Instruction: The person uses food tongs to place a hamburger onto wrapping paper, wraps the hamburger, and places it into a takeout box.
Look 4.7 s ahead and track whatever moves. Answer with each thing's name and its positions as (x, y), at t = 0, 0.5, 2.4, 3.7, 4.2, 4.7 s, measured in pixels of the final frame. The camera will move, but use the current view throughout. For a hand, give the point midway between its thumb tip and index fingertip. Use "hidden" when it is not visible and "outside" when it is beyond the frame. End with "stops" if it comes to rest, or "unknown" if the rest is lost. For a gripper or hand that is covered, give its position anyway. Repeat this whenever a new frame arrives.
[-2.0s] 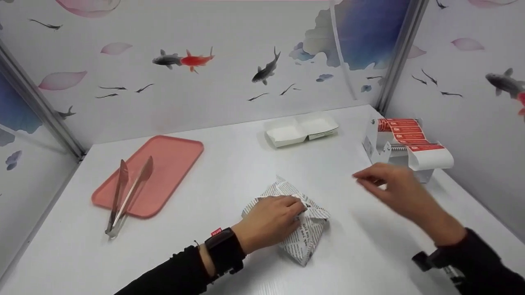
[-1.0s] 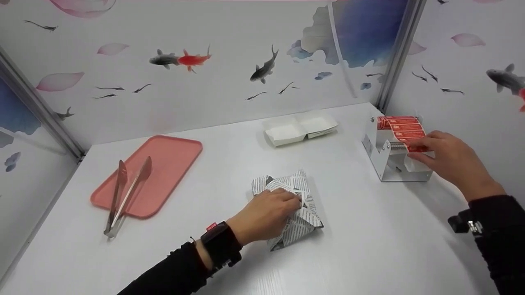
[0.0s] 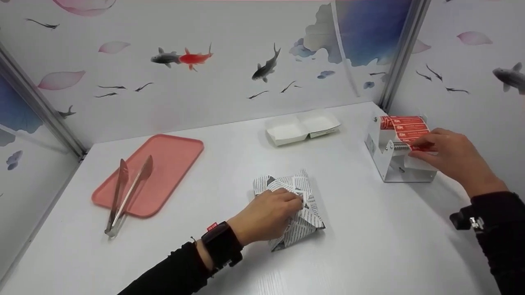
red sticker label: (422, 147) (425, 145) (471, 126) (306, 173) (297, 185) (295, 189)
left hand: (293, 212) (294, 212) (296, 213) (305, 220) stops
right hand: (415, 153) (416, 148) (462, 136) (317, 176) (304, 195) (301, 199)

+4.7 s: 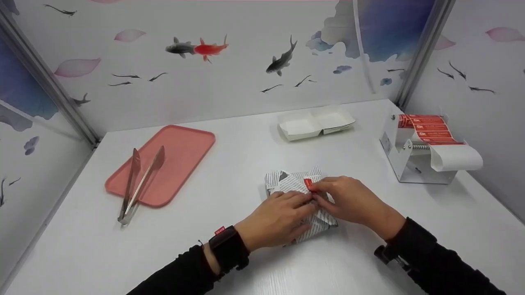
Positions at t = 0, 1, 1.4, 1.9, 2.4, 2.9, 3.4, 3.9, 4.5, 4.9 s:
hamburger wrapped in newsprint-pattern paper: (299, 204) (298, 206) (297, 206) (295, 210) (295, 210) (283, 211) (279, 211) (266, 208) (248, 202) (239, 198)
red sticker label: (309, 185) (308, 188) (308, 191) (307, 196) (306, 197) (294, 197) (292, 197) (278, 195) (260, 188) (249, 184)
white and green clamshell takeout box: (316, 124) (316, 124) (316, 124) (316, 124) (316, 124) (316, 124) (315, 123) (302, 123) (299, 135) (299, 156)
left hand: (317, 216) (312, 209) (312, 210) (308, 213) (310, 217) (301, 219) (300, 228) (283, 227) (266, 220) (255, 213)
right hand: (314, 195) (313, 200) (312, 198) (311, 197) (311, 198) (309, 149) (300, 137) (302, 148) (314, 163) (328, 189)

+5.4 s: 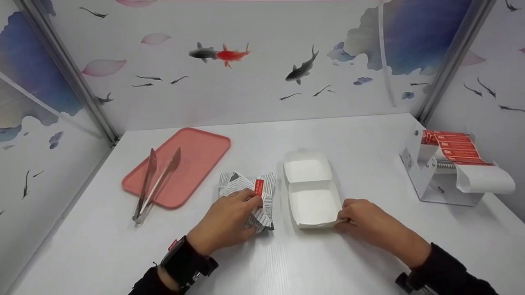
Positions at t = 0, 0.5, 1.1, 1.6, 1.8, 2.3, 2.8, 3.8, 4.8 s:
hamburger wrapped in newsprint-pattern paper: (247, 202) (243, 201) (243, 205) (247, 202) (245, 194) (285, 182) (321, 152) (305, 169) (310, 185)
red sticker label: (258, 188) (254, 188) (256, 189) (264, 190) (263, 183) (306, 176) (341, 158) (316, 188) (327, 206)
white and green clamshell takeout box: (312, 189) (315, 217) stops
left hand: (264, 220) (260, 209) (233, 201) (248, 194) (246, 187) (282, 174) (299, 164) (306, 175) (312, 191)
right hand: (339, 228) (330, 220) (282, 206) (273, 212) (275, 204) (297, 183) (330, 159) (321, 157) (333, 155)

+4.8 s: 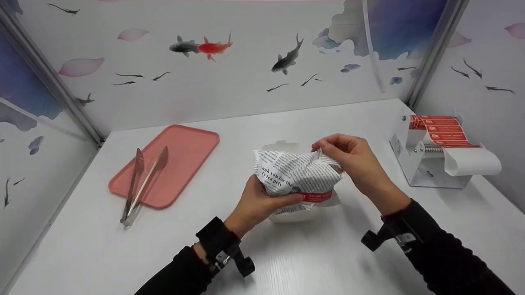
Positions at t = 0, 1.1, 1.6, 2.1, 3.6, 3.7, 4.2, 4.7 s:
hamburger wrapped in newsprint-pattern paper: (298, 177) (293, 173) (295, 176) (299, 176) (301, 182) (298, 181) (291, 186) (293, 196)
red sticker label: (316, 197) (311, 192) (314, 197) (317, 195) (318, 201) (315, 197) (302, 190) (300, 197)
left hand: (300, 183) (299, 177) (306, 182) (293, 168) (284, 167) (283, 165) (286, 173) (287, 186)
right hand: (320, 145) (315, 152) (307, 162) (307, 167) (305, 174) (303, 171) (298, 165) (299, 168)

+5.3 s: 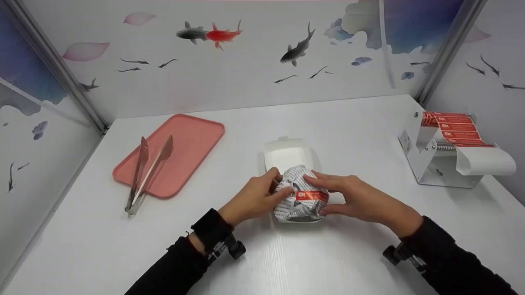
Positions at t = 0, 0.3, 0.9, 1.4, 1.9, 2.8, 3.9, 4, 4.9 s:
left hand: (292, 190) (288, 202) (287, 205) (289, 201) (296, 188) (297, 190) (286, 196) (283, 198) (288, 208)
right hand: (316, 196) (315, 198) (312, 196) (309, 196) (307, 196) (307, 194) (296, 193) stops

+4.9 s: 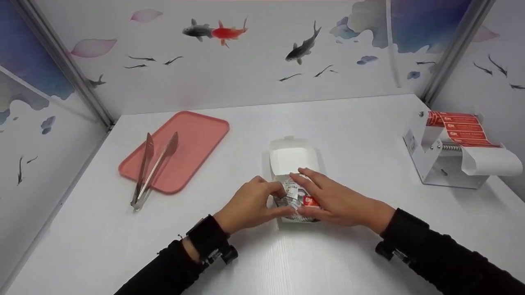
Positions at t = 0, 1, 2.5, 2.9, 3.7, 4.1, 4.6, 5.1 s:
white and green clamshell takeout box: (297, 179) (297, 179) (297, 179) (299, 180) (303, 180) (305, 190) stops
left hand: (292, 205) (290, 208) (278, 181) (281, 168) (287, 167) (294, 183) (299, 195) (296, 190)
right hand: (298, 193) (327, 204) (310, 205) (310, 206) (310, 205) (314, 207) (319, 209) (335, 209)

